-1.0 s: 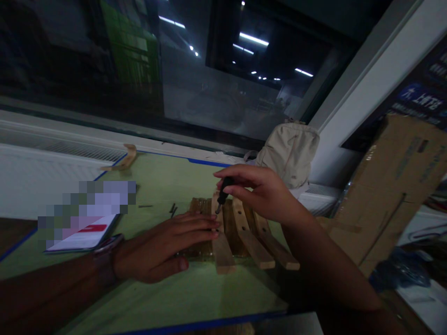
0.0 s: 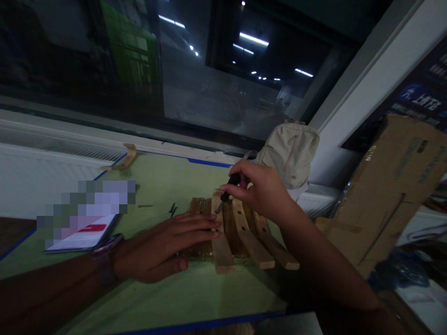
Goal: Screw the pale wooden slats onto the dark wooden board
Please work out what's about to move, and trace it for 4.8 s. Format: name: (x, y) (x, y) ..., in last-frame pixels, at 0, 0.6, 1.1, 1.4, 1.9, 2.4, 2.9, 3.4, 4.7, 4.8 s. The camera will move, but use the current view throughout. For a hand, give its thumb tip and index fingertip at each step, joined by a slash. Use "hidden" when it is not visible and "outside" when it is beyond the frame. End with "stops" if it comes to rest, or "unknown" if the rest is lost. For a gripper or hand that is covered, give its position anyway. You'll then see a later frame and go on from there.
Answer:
left hand: (189, 272)/(217, 235) (190, 271)/(219, 236) (190, 271)/(218, 236) (190, 271)/(218, 235) (189, 272)/(219, 236) (190, 270)/(217, 235) (190, 272)/(219, 236) (191, 271)/(219, 235) (200, 240)/(217, 225) (203, 231)/(217, 223)
right hand: (218, 188)/(229, 180) (220, 187)/(215, 177) (219, 194)/(213, 184) (218, 194)/(208, 173) (229, 186)/(216, 178) (226, 188)/(231, 185) (229, 194)/(221, 192) (220, 189)/(223, 175) (227, 198)/(231, 189) (223, 198)/(230, 185)

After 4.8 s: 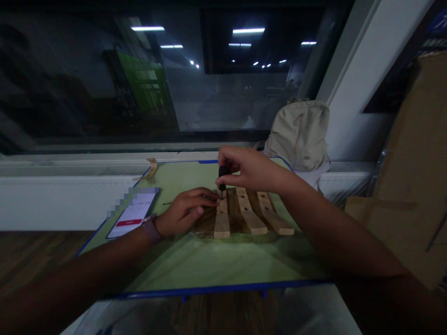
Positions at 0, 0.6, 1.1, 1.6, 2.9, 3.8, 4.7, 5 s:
left hand: (205, 211)/(221, 207) (200, 223)/(222, 205) (202, 221)/(223, 205) (200, 231)/(223, 205) (203, 233)/(222, 205) (204, 230)/(222, 205) stops
right hand: (217, 183)/(221, 171) (217, 175)/(209, 173) (222, 172)/(216, 167) (217, 174)/(220, 167) (217, 174)/(209, 166) (214, 177)/(225, 171) (217, 173)/(199, 168) (211, 179)/(212, 170)

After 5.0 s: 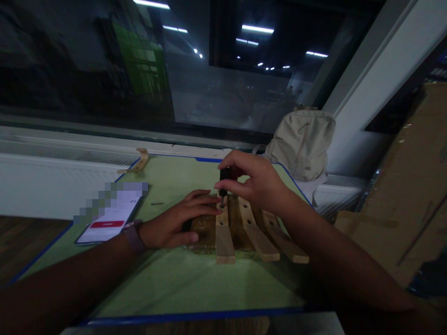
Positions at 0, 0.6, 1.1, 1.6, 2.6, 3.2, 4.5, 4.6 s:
black-handled screwdriver: (223, 186) (224, 188) (227, 183) (223, 184) (237, 188) (226, 186) (232, 184) (232, 192)
left hand: (201, 244)/(222, 214) (194, 250)/(223, 212) (194, 252)/(222, 214) (194, 251)/(222, 213) (196, 250)/(224, 213) (194, 253)/(221, 214) (192, 245)/(221, 214) (191, 247)/(220, 214)
right hand: (215, 185)/(217, 174) (219, 184)/(218, 178) (225, 183)/(228, 172) (221, 187)/(221, 178) (221, 189)/(239, 193) (217, 183)/(226, 184) (216, 183)/(229, 184) (221, 177)/(239, 184)

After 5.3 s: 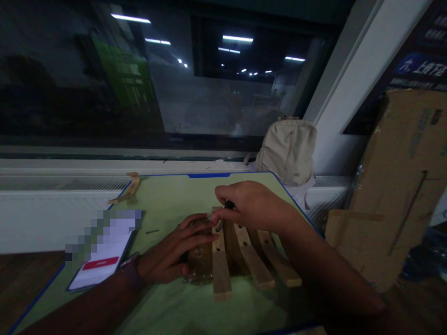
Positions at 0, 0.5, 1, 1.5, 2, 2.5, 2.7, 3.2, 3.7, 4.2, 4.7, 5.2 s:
black-handled screwdriver: (226, 209) (222, 210) (213, 211) (223, 221) (226, 209) (221, 216) (226, 216) (223, 212) (216, 212) (219, 216) (217, 214) (219, 209)
left hand: (191, 279)/(218, 238) (190, 281)/(217, 237) (189, 279)/(217, 237) (189, 279)/(218, 237) (190, 283)/(218, 238) (192, 279)/(217, 238) (192, 279)/(218, 239) (192, 274)/(217, 238) (192, 272)/(215, 238) (194, 273)/(217, 239) (200, 248)/(216, 235) (203, 252)/(217, 236)
right hand: (212, 219)/(223, 207) (207, 216)/(222, 210) (211, 213)/(202, 208) (223, 227)/(208, 223) (213, 212)/(220, 208) (209, 216)/(222, 208) (228, 226)/(218, 216) (210, 218)/(224, 211) (206, 216)/(209, 205) (211, 228)/(203, 213) (217, 221)/(201, 207) (221, 219)/(209, 206)

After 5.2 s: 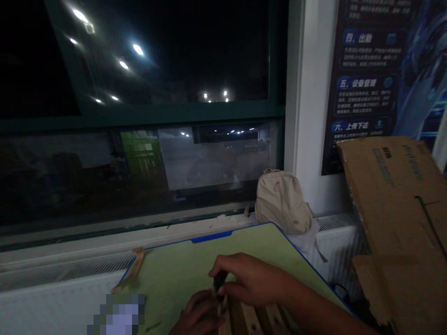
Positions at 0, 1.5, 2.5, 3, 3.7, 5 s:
black-handled screwdriver: (219, 281) (222, 276) (218, 285) (217, 288) (221, 289) (227, 272)
left hand: outside/(225, 319) outside/(227, 323) outside outside stops
right hand: (222, 294)/(210, 279) (219, 282)/(214, 269) (216, 287)/(201, 276) (216, 291)/(200, 281) (226, 284)/(207, 281) (217, 285)/(225, 259)

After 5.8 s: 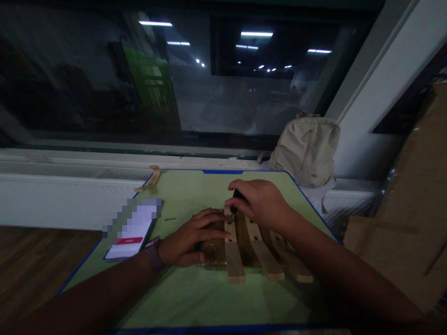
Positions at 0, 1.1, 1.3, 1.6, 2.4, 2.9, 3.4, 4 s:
left hand: (207, 266)/(231, 238) (207, 266)/(231, 238) (207, 264)/(230, 238) (206, 266)/(230, 238) (206, 265)/(229, 238) (206, 265)/(229, 238) (206, 267)/(230, 238) (206, 222)/(210, 213)
right hand: (225, 203)/(227, 191) (229, 207)/(212, 202) (226, 205)/(220, 193) (223, 204)/(221, 197) (229, 210)/(230, 200) (223, 202)/(232, 191) (229, 217)/(227, 211) (217, 214)/(229, 206)

